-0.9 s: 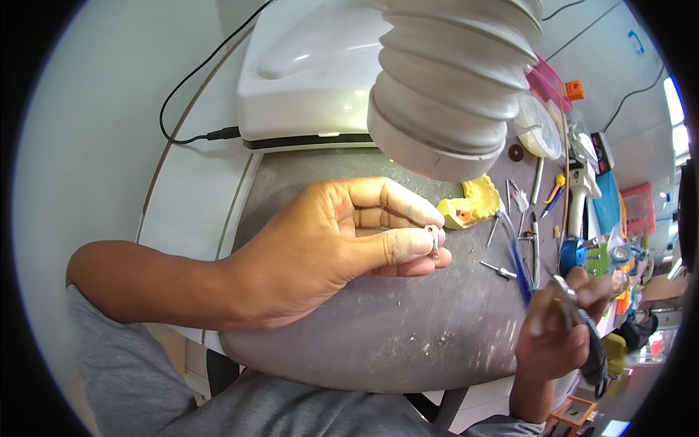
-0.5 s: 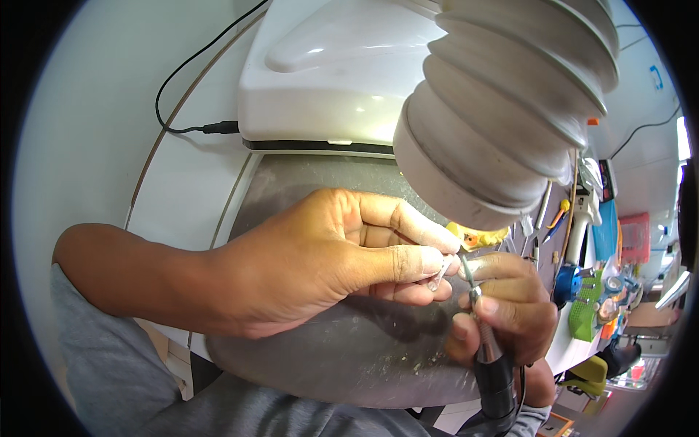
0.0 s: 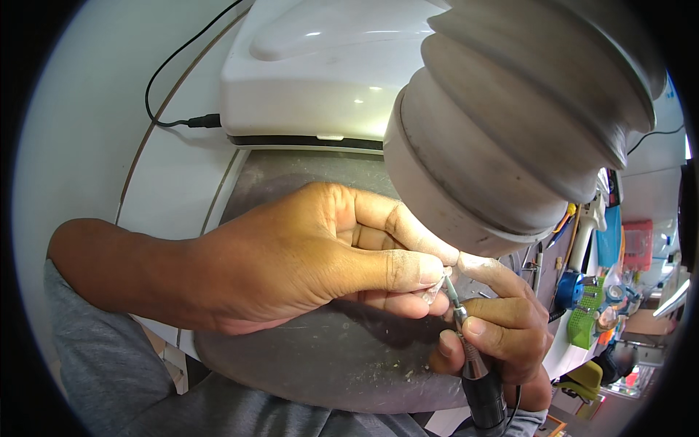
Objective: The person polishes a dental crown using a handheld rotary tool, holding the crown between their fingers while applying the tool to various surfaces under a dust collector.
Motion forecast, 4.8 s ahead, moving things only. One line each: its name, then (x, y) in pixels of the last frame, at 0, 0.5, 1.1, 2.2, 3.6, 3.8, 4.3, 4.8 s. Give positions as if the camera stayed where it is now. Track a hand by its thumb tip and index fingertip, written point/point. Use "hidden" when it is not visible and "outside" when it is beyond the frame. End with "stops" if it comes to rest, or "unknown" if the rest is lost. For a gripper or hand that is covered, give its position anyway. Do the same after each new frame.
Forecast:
black and silver rotary handpiece: (473, 363) (470, 363) (475, 361) (483, 365) (476, 365) (477, 366) (478, 368) (500, 340)
right hand: (425, 339)/(466, 319) (423, 336)/(461, 317) (423, 336)/(461, 313) (429, 341)/(467, 321) (425, 338)/(462, 318) (425, 339)/(465, 318) (423, 341)/(461, 319) (435, 303)/(482, 285)

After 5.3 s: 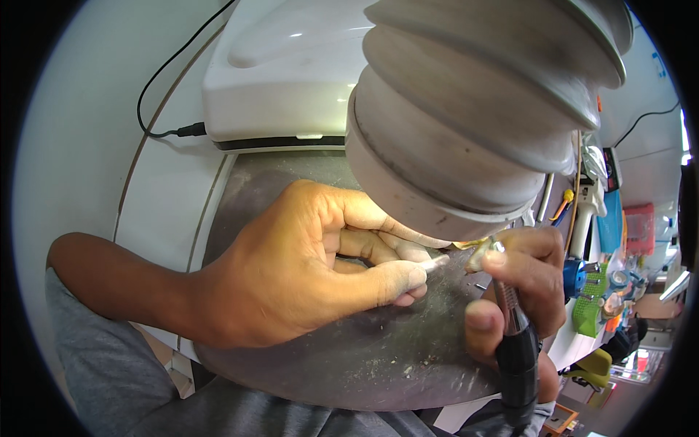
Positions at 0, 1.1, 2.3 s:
small pale dental crown piece: (435, 263) (431, 250) (429, 248)
black and silver rotary handpiece: (514, 328) (473, 346) (474, 343)
left hand: (413, 275)/(427, 234) (409, 265)/(423, 243) (407, 257)/(425, 239)
right hand: (458, 288)/(487, 265) (423, 314)/(451, 291) (425, 311)/(455, 289)

